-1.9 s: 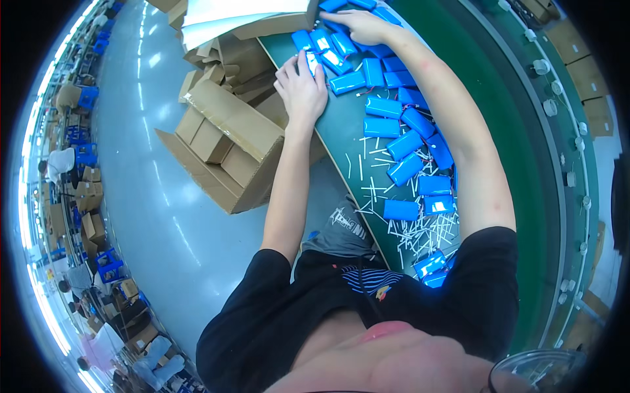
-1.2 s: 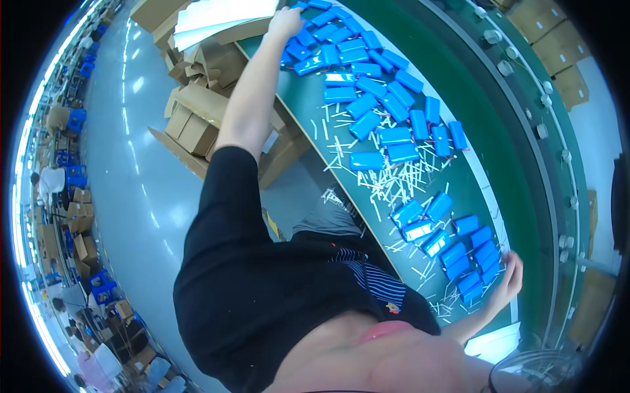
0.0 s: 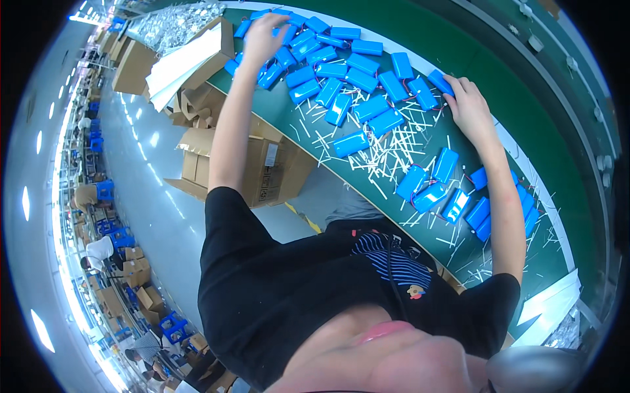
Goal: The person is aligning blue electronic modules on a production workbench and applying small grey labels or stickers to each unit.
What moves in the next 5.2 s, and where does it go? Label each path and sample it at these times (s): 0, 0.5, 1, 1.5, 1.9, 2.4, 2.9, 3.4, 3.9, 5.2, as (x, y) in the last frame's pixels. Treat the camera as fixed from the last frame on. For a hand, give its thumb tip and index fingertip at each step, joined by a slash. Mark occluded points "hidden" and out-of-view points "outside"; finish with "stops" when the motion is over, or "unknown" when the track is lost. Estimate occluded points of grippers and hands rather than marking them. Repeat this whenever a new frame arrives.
blue battery pack: (441, 83) (449, 103) (446, 107) (451, 110) (462, 126) (465, 133) (468, 140) (447, 130) (449, 131) (440, 124)
left hand: (288, 27)/(291, 18) (329, 51)/(333, 38) (331, 35)/(333, 25) (362, 20)/(366, 10) outside/(248, 0) outside outside (250, 12)/(246, 14) (245, 8)/(243, 1) (358, 33)/(361, 26)
right hand: (446, 93)/(445, 79) (463, 111)/(462, 106) (460, 113)/(459, 106) (459, 120)/(462, 116) (482, 129)/(473, 126) (488, 143)/(484, 149) (482, 134)/(482, 141) (453, 115)/(455, 117) (457, 116)/(459, 120) (449, 112)/(450, 107)

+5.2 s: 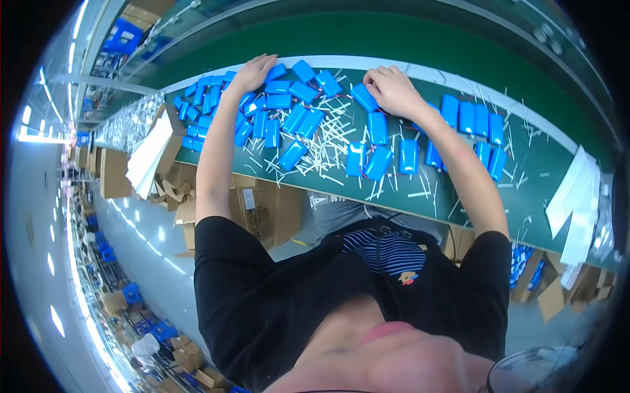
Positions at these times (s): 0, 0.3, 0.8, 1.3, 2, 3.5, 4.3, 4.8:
blue battery pack: (355, 159) (355, 159) hidden hidden hidden (409, 94) (388, 90) (388, 90)
blue battery pack: (378, 163) (378, 163) (395, 162) (409, 162) (402, 164) hidden hidden hidden
blue battery pack: (408, 156) (408, 156) (408, 156) (419, 160) (414, 164) (420, 95) (404, 84) (404, 84)
blue battery pack: (429, 121) (429, 121) (429, 121) (429, 121) (429, 121) (429, 121) (438, 109) hidden
blue battery pack: (434, 154) (434, 154) (436, 153) (456, 162) (444, 151) (506, 134) (507, 132) (507, 126)
left hand: (273, 62)/(275, 55) (356, 144)/(355, 107) (408, 179)/(400, 142) (423, 182)/(417, 142) (416, 182)/(409, 143) (423, 115)/(420, 76) (450, 130)/(454, 90) (461, 118)/(467, 90)
right hand: (371, 84)/(371, 80) (434, 157)/(433, 135) (421, 167)/(437, 130) (443, 173)/(465, 137) (434, 158)/(457, 132) (494, 146)/(503, 112) (499, 144)/(507, 113) (496, 134)/(501, 105)

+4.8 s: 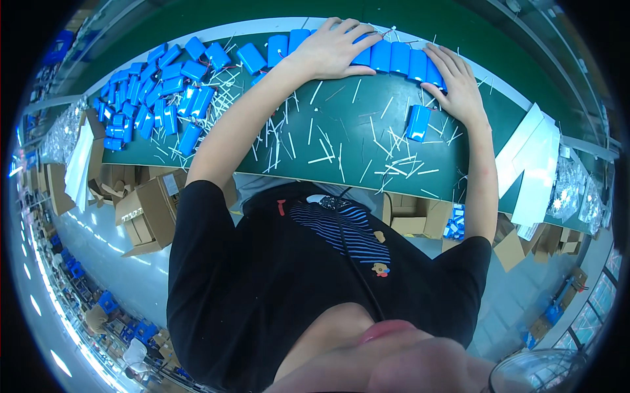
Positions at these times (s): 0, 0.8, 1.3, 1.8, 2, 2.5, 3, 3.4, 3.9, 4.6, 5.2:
blue battery pack: (251, 58) (254, 58) (264, 43) (281, 46) (261, 45) stops
blue battery pack: (259, 80) (259, 80) (259, 80) (259, 80) (259, 80) (285, 128) (288, 129) stops
blue battery pack: (418, 123) (416, 125) (415, 124) (483, 97) (403, 105) (302, 114) (292, 100) (284, 91) (312, 81) (318, 107) (317, 132)
blue battery pack: (190, 140) (190, 140) (190, 140) (190, 140) (190, 140) (190, 140) (194, 138) (235, 137) (257, 136) (267, 132) (265, 133)
left hand: (374, 67)/(380, 36) (282, 72)/(270, 25) (288, 60)/(288, 24) (289, 56)/(287, 26) (263, 86)/(240, 54) (293, 140)/(284, 95) (205, 143)/(191, 128) (253, 136)/(238, 113) (278, 150)/(259, 115) (285, 151)/(262, 107) (231, 106)/(216, 78)
right hand: (419, 81)/(425, 49) (398, 132)/(410, 98) (399, 134)/(412, 99) (467, 103)/(488, 78) (392, 134)/(402, 84) (303, 147)/(289, 100) (245, 107)/(243, 78) (293, 87)/(284, 76) (331, 86)/(318, 67) (325, 130)/(315, 105) (229, 87)/(218, 68)

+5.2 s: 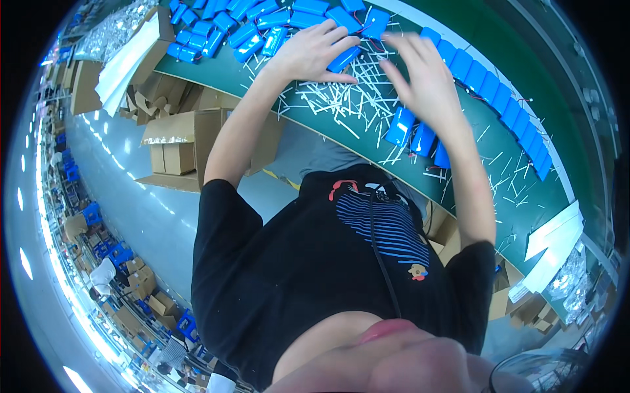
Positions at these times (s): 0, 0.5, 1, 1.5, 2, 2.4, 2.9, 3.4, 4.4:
blue battery pack: (344, 59) (372, 116) (382, 120) stops
blue battery pack: (375, 24) (400, 47) (459, 153) stops
blue battery pack: (287, 53) (287, 53) (287, 53) (289, 51) (319, 83) stops
blue battery pack: (345, 20) (345, 20) (345, 20) (345, 16) (342, 78) stops
blue battery pack: hidden (272, 41) (272, 41) (272, 41) (272, 41) (279, 44) (289, 70) (299, 88) (299, 88)
blue battery pack: hidden hidden hidden outside outside outside (364, 69) stops
blue battery pack: hidden hidden hidden hidden (249, 47) (249, 47) (249, 47) (251, 47) (265, 50)
blue battery pack: hidden hidden hidden hidden (242, 34) (242, 34) (242, 34) (242, 39) (244, 50)
blue battery pack: hidden hidden (309, 20) (309, 20) (309, 20) (309, 20) (309, 20) (307, 21) (296, 35)
blue battery pack: hidden hidden hidden (312, 6) (312, 6) (312, 6) (312, 6) (320, 9) (335, 16)
left hand: (358, 76)/(357, 41) (394, 137)/(390, 93) (387, 149)/(394, 98) (298, 68)/(296, 41) (321, 90)/(316, 55) (278, 51)/(286, 30) (294, 80)/(302, 52) (270, 64)/(267, 36) (277, 65)/(264, 34)
right hand: (385, 62)/(385, 38) (406, 63)/(409, 29) (452, 172)/(458, 137) (375, 31)/(339, 23) (345, 81)/(328, 56) (367, 19)/outside (362, 84)/(348, 49) (321, 26)/(302, 4) (339, 35)/(315, 14)

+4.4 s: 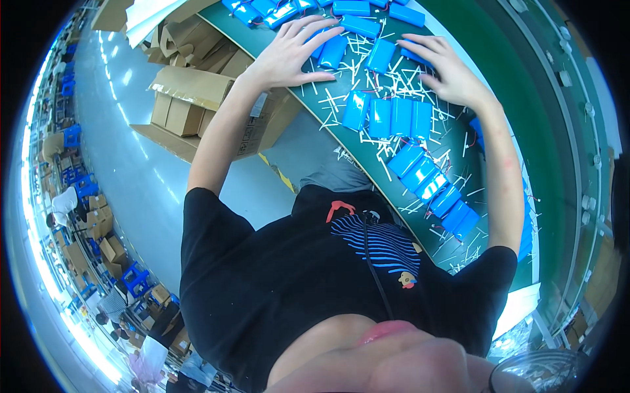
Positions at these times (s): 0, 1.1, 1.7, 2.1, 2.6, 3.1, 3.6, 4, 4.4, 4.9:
blue battery pack: (333, 51) (353, 52) (353, 52) (353, 52) (352, 52) (397, 44) (430, 62) stops
blue battery pack: (317, 44) (332, 51) (332, 51) (332, 51) (340, 53) (386, 44) (425, 55) (430, 58) (424, 55) (419, 48)
blue battery pack: (381, 56) (381, 56) (381, 56) (381, 56) (372, 59) (434, 53) (451, 79) (447, 77) stops
blue battery pack: (416, 54) (397, 62) (397, 62) (397, 62) (388, 62) (444, 66) (461, 86) stops
blue battery pack: (407, 15) (405, 14) (424, 50) (414, 66) hidden hidden hidden hidden hidden hidden
left hand: (335, 71)/(338, 34) (364, 37)/(374, 27) (340, 11)/(337, 6) (331, 43)/(329, 20) (353, 70)/(357, 31) (397, 60)/(406, 20) (425, 78)/(446, 51) (425, 80)/(449, 52) (424, 77)/(450, 49) (429, 79)/(453, 56)
right hand: (408, 70)/(399, 41) (414, 28)/(407, 10) (412, 52)/(417, 34) (398, 57)/(415, 36) (366, 69)/(382, 34) (419, 68)/(444, 42) (436, 83)/(463, 64) (430, 76)/(460, 57) (434, 91)/(463, 66) (439, 88)/(465, 64)

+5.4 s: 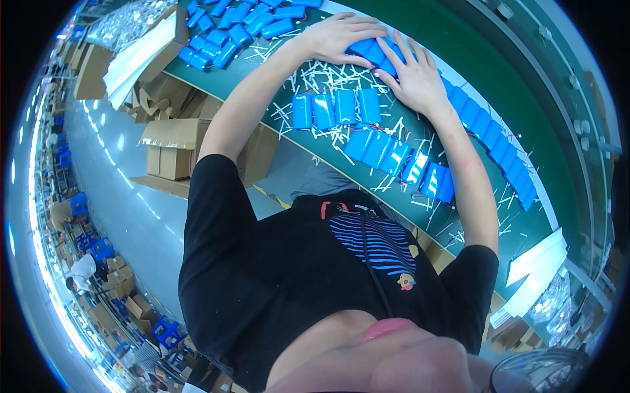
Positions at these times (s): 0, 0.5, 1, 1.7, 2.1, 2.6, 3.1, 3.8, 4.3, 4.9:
blue battery pack: (324, 111) (324, 111) (324, 111) (323, 91) (329, 79) (335, 65) (333, 63) (337, 62) (343, 72) (362, 79)
blue battery pack: (345, 106) (345, 106) (344, 107) (341, 97) (351, 96) (356, 72) (349, 71) (353, 70) (356, 83) (378, 88)
blue battery pack: (302, 111) (302, 111) (302, 111) (304, 88) (310, 79) (315, 56) (315, 60) (319, 58) (325, 67) (343, 69)
blue battery pack: (369, 105) (364, 109) (360, 101) (365, 102) (368, 103) hidden hidden (368, 84) (368, 96) hidden
blue battery pack: (362, 45) (346, 36) (346, 36) (346, 36) (346, 36) (346, 36) (346, 36) (346, 36) (346, 36) hidden
blue battery pack: (378, 51) (364, 42) (364, 42) (364, 42) (364, 42) (364, 42) (364, 42) (364, 42) (364, 42) hidden
blue battery pack: (392, 62) (381, 50) (381, 50) (381, 50) (381, 50) (381, 50) (381, 50) (381, 50) (381, 50) hidden
left hand: (372, 61)/(386, 35) (285, 35)/(283, 18) (294, 64)/(297, 52) (319, 104)/(320, 64) (325, 97)/(331, 58) (331, 82)/(343, 46) (328, 76)/(342, 39) (326, 83)/(328, 48) (334, 86)/(339, 51) (348, 97)/(367, 49)
right hand: (379, 70)/(391, 39) (347, 108)/(341, 78) (338, 117)/(338, 81) (324, 105)/(324, 69) (344, 113)/(346, 73) (344, 86)/(361, 57) (334, 77)/(353, 45) (351, 95)/(350, 68) (349, 99)/(350, 72) (359, 89)/(362, 56)

